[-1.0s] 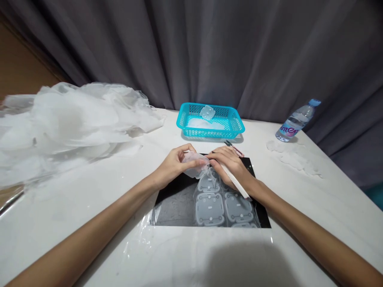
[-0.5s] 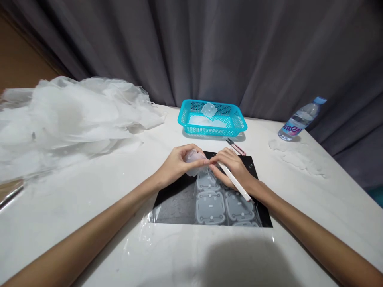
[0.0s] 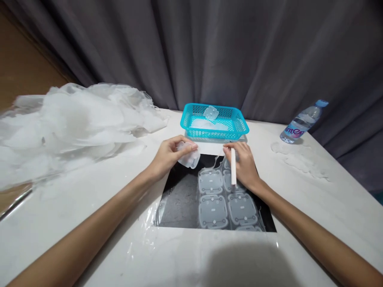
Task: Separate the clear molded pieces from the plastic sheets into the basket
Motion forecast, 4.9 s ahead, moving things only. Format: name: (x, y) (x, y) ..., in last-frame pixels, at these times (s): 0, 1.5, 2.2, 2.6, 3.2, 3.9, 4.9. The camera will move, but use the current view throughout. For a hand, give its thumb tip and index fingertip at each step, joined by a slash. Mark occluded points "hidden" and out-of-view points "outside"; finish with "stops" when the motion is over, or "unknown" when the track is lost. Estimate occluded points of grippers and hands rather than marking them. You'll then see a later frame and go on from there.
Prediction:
white craft knife: (233, 167) (246, 201) (248, 185) (245, 193) (244, 197) stops
clear square molded piece: (189, 155) (213, 172) stops
left hand: (195, 147)/(192, 148) (216, 172)/(211, 172) (210, 164)/(206, 159) (214, 170)/(212, 171) (213, 177)/(212, 175) (208, 174)/(209, 172) (209, 174)/(205, 174)
right hand: (224, 151)/(223, 151) (221, 174)/(217, 170) (224, 166)/(223, 169) (223, 170)/(221, 173) stops

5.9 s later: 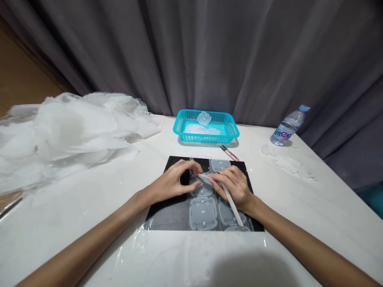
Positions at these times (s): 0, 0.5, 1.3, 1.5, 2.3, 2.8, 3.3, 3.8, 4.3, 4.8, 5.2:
white craft knife: (232, 203) (232, 207) (234, 205) (234, 204) (238, 204) (238, 206) (238, 209) (237, 210) (236, 209) (234, 203) (234, 202)
clear square molded piece: (204, 178) (205, 178) (207, 178) (209, 180) (213, 183) (212, 181) (212, 181) (211, 182) (210, 181) (210, 173) (209, 174)
left hand: (200, 182)/(200, 176) (202, 181)/(205, 180) (204, 181)/(205, 179) (203, 180)/(205, 181) (208, 184)/(208, 181) (205, 180)/(208, 178) (205, 180)/(209, 178) (205, 181)/(209, 177) (205, 181)/(208, 177) (202, 176)/(206, 174) (202, 176)/(205, 174)
right hand: (212, 180)/(209, 177) (211, 183)/(206, 178) (215, 180)/(211, 177) (216, 179)/(212, 177) (223, 176)/(218, 176) (223, 178)/(217, 177) (222, 181)/(216, 180) (219, 182)/(214, 181) (218, 181)/(214, 179) (214, 177)/(214, 174) (217, 175)/(214, 174)

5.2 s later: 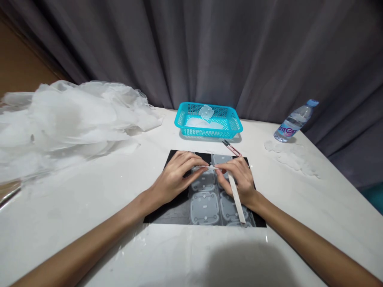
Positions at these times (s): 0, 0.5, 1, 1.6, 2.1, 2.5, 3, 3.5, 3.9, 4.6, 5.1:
white craft knife: (236, 198) (238, 196) (237, 196) (240, 196) (232, 204) (232, 201) (230, 205) (230, 127) (256, 165) (253, 172) (248, 182)
clear molded plastic sheet: (219, 201) (219, 201) (219, 201) (219, 201) (219, 201) (219, 201) (219, 201) (213, 196) (209, 195) (209, 195) (206, 200)
clear square molded piece: (211, 168) (210, 166) (211, 170) (211, 167) (210, 167) (211, 171) (207, 171) (218, 119) (217, 124) stops
left hand: (203, 170)/(207, 168) (202, 170)/(204, 167) (204, 172)/(205, 168) (204, 169)/(204, 168) (206, 171)/(206, 170) (209, 176)/(212, 174) (209, 178)/(206, 161) (211, 196)/(210, 167) (201, 201)/(206, 169) (220, 197)/(225, 175) (218, 188)/(218, 178)
right hand: (219, 170)/(217, 168) (220, 169)/(218, 166) (220, 169)/(218, 171) (224, 169)/(216, 156) (220, 168)/(215, 168) (219, 169)/(213, 162) (219, 168)/(214, 168) (229, 108)/(229, 115) (225, 155)/(232, 158) (232, 169)/(228, 171) (229, 181)/(225, 180)

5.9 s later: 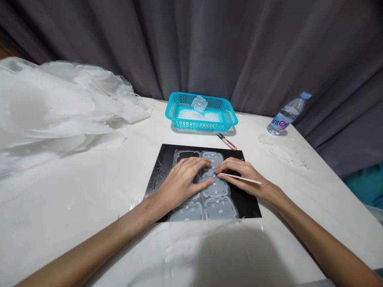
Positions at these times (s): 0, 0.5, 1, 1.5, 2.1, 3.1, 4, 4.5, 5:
white craft knife: (240, 179) (239, 181) (241, 185) (245, 195) (268, 172) (245, 185) (243, 167) (247, 193) (252, 185)
clear square molded piece: (212, 159) (212, 159) (212, 159) (211, 161) (205, 169) (204, 167) (202, 186) (203, 175) (217, 161)
left hand: (215, 182)/(211, 167) (215, 181)/(211, 168) (215, 182)/(212, 168) (215, 180)/(211, 156) (215, 170)/(215, 166) (209, 159)/(198, 159) (210, 194)/(208, 187) (212, 171)/(207, 171) (205, 160)/(200, 156)
right hand: (222, 176)/(217, 176) (221, 178)/(216, 177) (223, 179)/(217, 179) (220, 171)/(211, 168) (235, 163)/(223, 155) (223, 168)/(220, 169) (234, 152)/(234, 153) (220, 179)/(219, 180) (226, 166)/(226, 170)

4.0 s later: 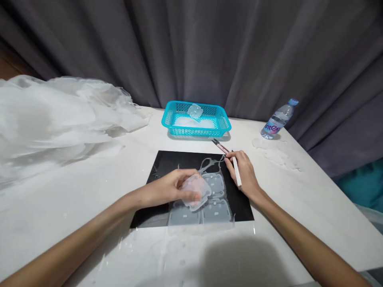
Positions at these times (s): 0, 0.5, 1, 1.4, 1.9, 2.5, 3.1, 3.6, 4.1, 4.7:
white craft knife: (237, 171) (238, 197) (243, 189) (245, 185) (241, 178) (240, 176) (238, 178) (238, 131) (241, 188) (243, 191)
clear molded plastic sheet: (200, 203) (200, 203) (200, 203) (200, 203) (200, 203) (200, 203) (200, 203) (200, 203) (199, 202) (196, 193)
clear square molded piece: (195, 191) (196, 180) (210, 167) (207, 176) (203, 177) (205, 174) (204, 176) (211, 125) (207, 125) (207, 125)
left hand: (202, 198)/(201, 192) (204, 177)/(201, 176) (198, 166)/(194, 162) (205, 173)/(206, 169) (201, 168)/(204, 165) (193, 156)/(204, 164) (189, 153)/(201, 167) (185, 151)/(198, 165) (203, 204)/(211, 180) (198, 187)/(204, 167)
right hand: (228, 157)/(228, 158) (212, 184)/(212, 185) (218, 171)/(219, 175) (223, 165)/(217, 166) (215, 170)/(214, 173) (216, 167)/(216, 171) (215, 169)/(214, 170) (222, 121)/(220, 128) (221, 178)/(216, 172) (221, 188)/(215, 187)

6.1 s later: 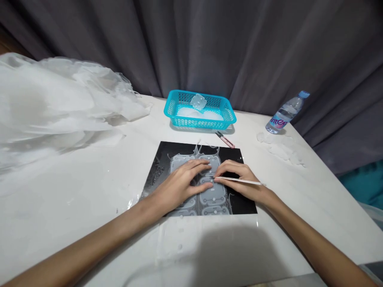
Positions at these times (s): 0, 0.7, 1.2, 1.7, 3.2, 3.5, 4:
white craft knife: (238, 180) (241, 188) (235, 191) (253, 164) (238, 190) (238, 191) (239, 174)
clear square molded piece: (211, 165) (211, 165) (212, 163) (215, 153) (197, 171) (200, 175) (193, 164)
left hand: (213, 185)/(214, 168) (212, 186)/(213, 169) (213, 186)/(213, 167) (212, 182)/(204, 141) (211, 172)/(206, 167) (212, 173)/(210, 171) (201, 153)/(196, 156)
right hand: (217, 180)/(217, 181) (220, 182)/(220, 185) (215, 182)/(209, 178) (231, 157)/(225, 157) (218, 172)/(213, 172) (217, 171)/(213, 172) (228, 158)/(225, 160)

